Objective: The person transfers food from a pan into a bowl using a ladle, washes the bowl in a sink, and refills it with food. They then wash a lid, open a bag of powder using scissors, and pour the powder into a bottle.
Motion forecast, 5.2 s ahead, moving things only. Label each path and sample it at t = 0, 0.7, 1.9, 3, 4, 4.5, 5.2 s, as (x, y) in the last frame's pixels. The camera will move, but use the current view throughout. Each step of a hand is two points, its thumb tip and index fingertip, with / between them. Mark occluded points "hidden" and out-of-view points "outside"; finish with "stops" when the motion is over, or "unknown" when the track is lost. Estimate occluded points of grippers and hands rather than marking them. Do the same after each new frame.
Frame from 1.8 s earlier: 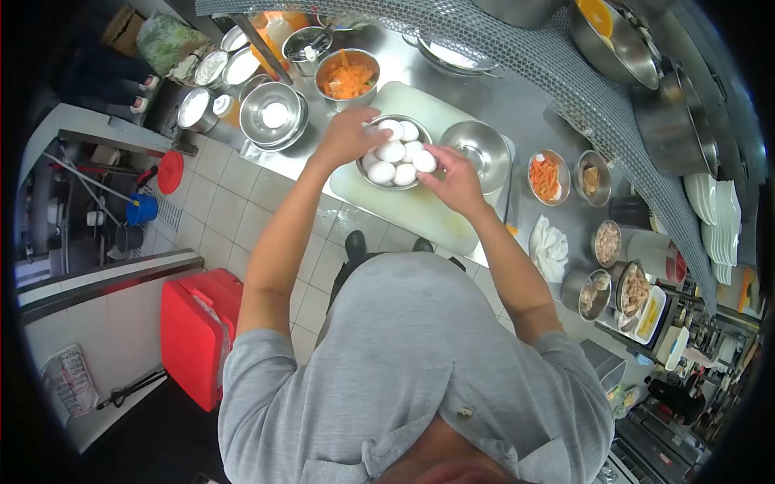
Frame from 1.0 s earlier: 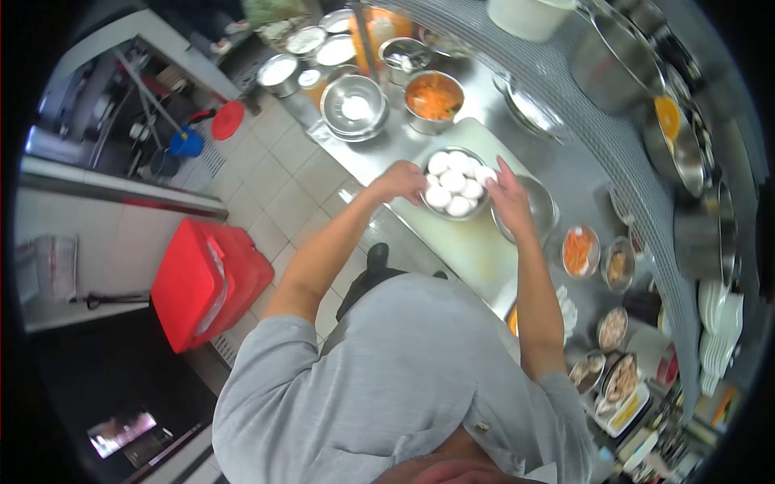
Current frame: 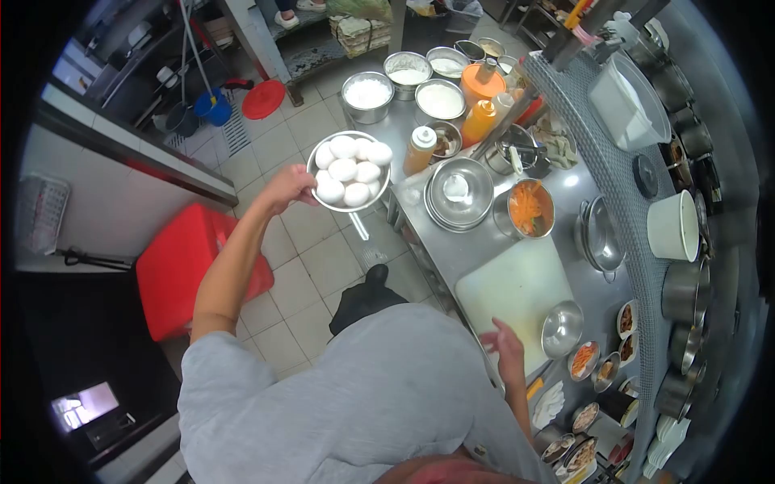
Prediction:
steel bowl of eggs: (348, 172) (388, 120) (397, 128) stops
white egg: (379, 154) (413, 107) hidden hidden (418, 114) stops
white square bowl: hidden hidden hidden (678, 439) (280, 188) (245, 78) outside
left hand: (316, 181)/(315, 182) (367, 125)/(367, 128) (333, 196)/(329, 202) (415, 323)/(409, 316) (256, 183)/(266, 189) (234, 92)/(237, 92) outside
right hand: (501, 332)/(493, 322) (476, 378)/(453, 371) (612, 460)/(608, 461) (663, 452)/(667, 454) (297, 226)/(286, 215) (304, 45)/(312, 30) outside

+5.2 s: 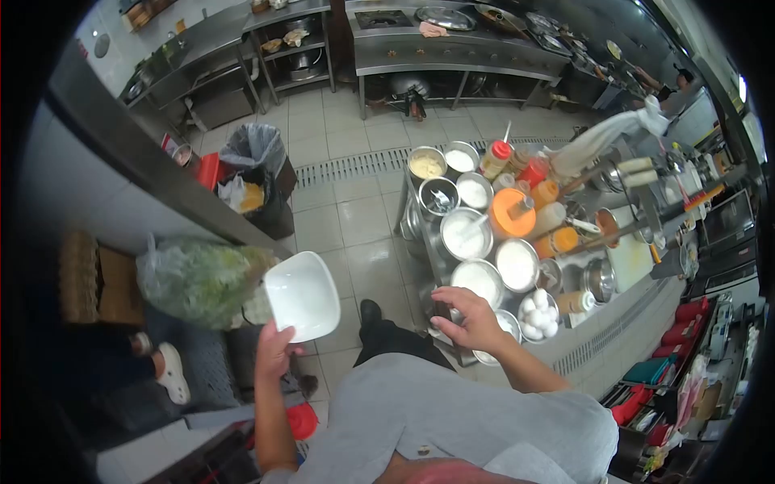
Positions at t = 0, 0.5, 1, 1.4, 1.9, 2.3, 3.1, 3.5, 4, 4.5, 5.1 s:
white square bowl: (302, 296) (311, 133) (382, 48) (424, 28) (459, 14) outside outside (468, 4) (475, 6) (470, 6) (469, 3)
long metal ladle with wooden handle: hidden hidden (515, 29) (515, 29) (515, 29) (515, 29) (515, 29) (511, 19) (518, 10) stops
left hand: (290, 326)/(293, 316) (294, 145)/(299, 148) (362, 45)/(366, 51) (409, 24)/(411, 30) (446, 10)/(449, 14) outside/(454, 2) outside (468, 3)/(468, 7) (476, 6)/(476, 9) (471, 6)/(470, 9) (469, 3)/(469, 6)
right hand: (435, 323)/(436, 301) (384, 120)/(388, 104) (422, 63)/(433, 59) (465, 31)/(473, 30) (503, 16)/(510, 15) outside (522, 18)/(528, 16) (522, 33)/(524, 29) (532, 23)/(530, 17) (542, 25)/(539, 18) (534, 17)/(533, 18)

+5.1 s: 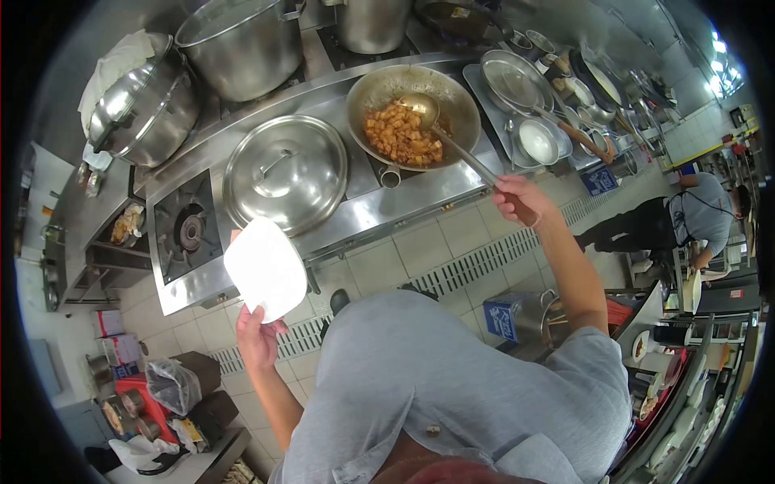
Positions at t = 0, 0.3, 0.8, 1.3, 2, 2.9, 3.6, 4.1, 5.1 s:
white square bowl: (265, 269) (264, 230) (339, 131) (397, 98) (401, 95) (390, 99) (454, 216) (494, 389) (454, 360)
long metal ladle with wooden handle: (461, 151) (476, 149) (495, 147) (481, 147) (493, 146) (496, 141) (466, 167) stops
left hand: (258, 307)/(266, 297) (250, 270)/(260, 260) (310, 154)/(315, 157) (373, 115)/(376, 118) (374, 114)/(380, 115) (351, 128)/(356, 126) (384, 191)/(389, 186) (448, 343)/(449, 345) (421, 341)/(422, 343)
right hand: (500, 184)/(494, 186) (515, 181)/(499, 181) (542, 186)/(518, 181) (528, 220)/(512, 195) (532, 233)/(522, 201) (535, 190)/(520, 183) (538, 254)/(533, 253) (415, 408)/(413, 410) (447, 440)/(445, 451)

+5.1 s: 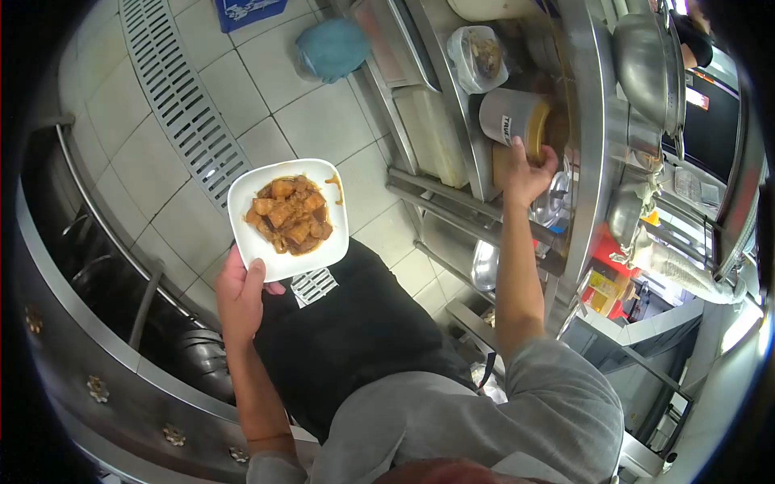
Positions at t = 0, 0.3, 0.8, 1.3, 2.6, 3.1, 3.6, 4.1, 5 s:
white square bowl: (288, 219) (318, 201) (341, 201) (444, 157) (535, 122) hidden hidden hidden hidden
plastic jar with yellow lid: (518, 121) (542, 107) (539, 107) (529, 98) hidden hidden hidden hidden hidden
left hand: (257, 259)/(265, 241) (274, 246)/(283, 230) (287, 247)/(295, 233) (369, 185)/(373, 171) (452, 168)/(437, 156) (367, 444)/(330, 386) unknown
right hand: (518, 139)/(538, 146) (543, 137)/(569, 137) (533, 123)/(557, 128) (536, 101)/(547, 105) (503, 201)/(523, 178) unknown

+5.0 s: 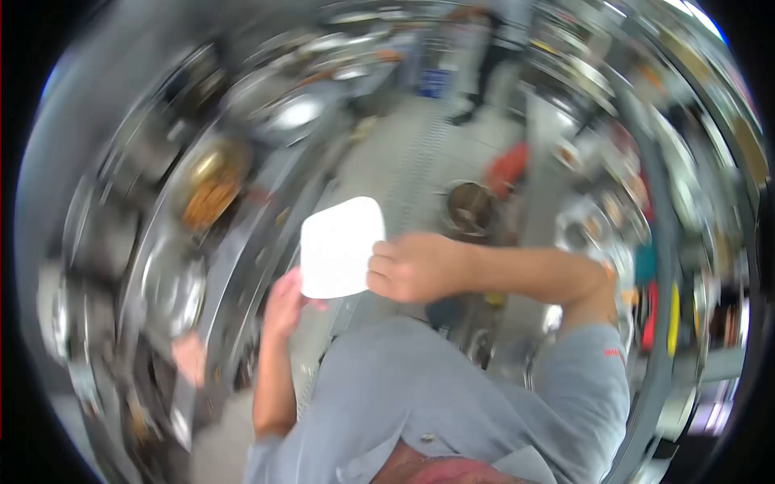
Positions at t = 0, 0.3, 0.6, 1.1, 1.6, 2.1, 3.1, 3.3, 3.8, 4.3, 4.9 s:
white square bowl: (343, 248) (236, 321) (204, 355) (184, 320) (169, 306) (161, 303) (154, 292) (153, 280) (158, 236) (168, 192) (163, 214)
long metal ladle with wooden handle: (236, 184) (236, 184) (236, 184) (229, 178) (246, 171) (244, 150) (236, 171) (238, 170) (231, 141) (207, 161) (223, 151)
left hand: (301, 273)/(319, 272) (243, 346)/(249, 333) (221, 375)/(227, 365) (199, 341)/(200, 333) (180, 327)/(183, 321) (170, 325)/(173, 317) (160, 316)/(162, 309) (158, 306)/(161, 299) (159, 260)/(164, 257) (167, 212)/(172, 211) (162, 237)/(168, 234)
right hand: (394, 283)/(394, 277) (279, 332)/(271, 330) (203, 250)/(193, 230) (231, 182)/(233, 185) (276, 173)/(261, 159) (262, 165)/(254, 149) (239, 169)/(240, 171) (243, 166)/(244, 169) (241, 137)/(239, 137) (212, 159)/(210, 154) (235, 150)/(234, 150)

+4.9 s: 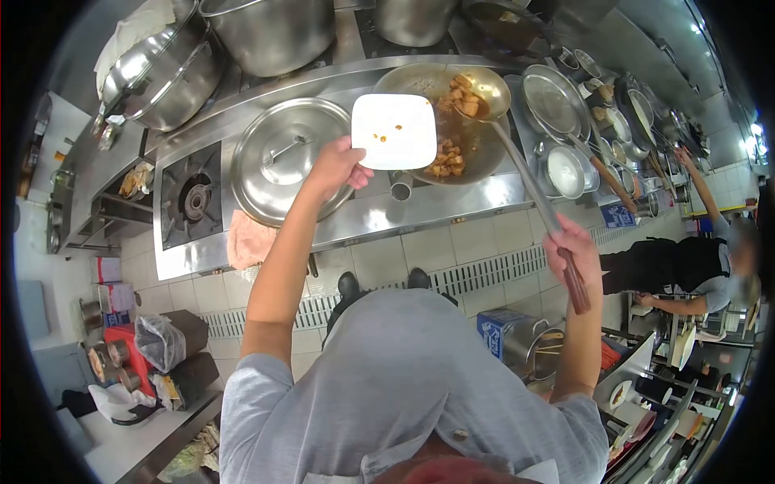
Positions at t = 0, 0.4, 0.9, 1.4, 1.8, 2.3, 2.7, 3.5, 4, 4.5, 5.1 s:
white square bowl: (394, 132) (402, 155) (402, 182) (179, 344) (137, 369) (87, 320) (66, 291) (51, 228) (61, 200) stops
long metal ladle with wooden handle: (523, 171) (495, 177) (480, 172) (480, 172) hidden hidden hidden hidden hidden hidden hidden
left hand: (363, 151)/(370, 151) (364, 177)/(373, 175) (363, 208)/(374, 198) (186, 371)/(189, 360) (146, 388)/(147, 382) (90, 337)/(92, 331) (67, 305)/(68, 300) (49, 237)/(52, 234) (63, 206)/(66, 200) (65, 201)/(66, 201) (56, 201)/(59, 202)
right hand: (556, 233)/(545, 211) (515, 217)/(509, 210) (428, 277)/(418, 230) (232, 369)/(218, 357) (128, 322)/(128, 314) (84, 259)/(87, 257) (62, 247)/(65, 248) (68, 166)/(71, 169) (55, 195)/(55, 196) (54, 191)/(56, 191) (60, 198)/(65, 191)

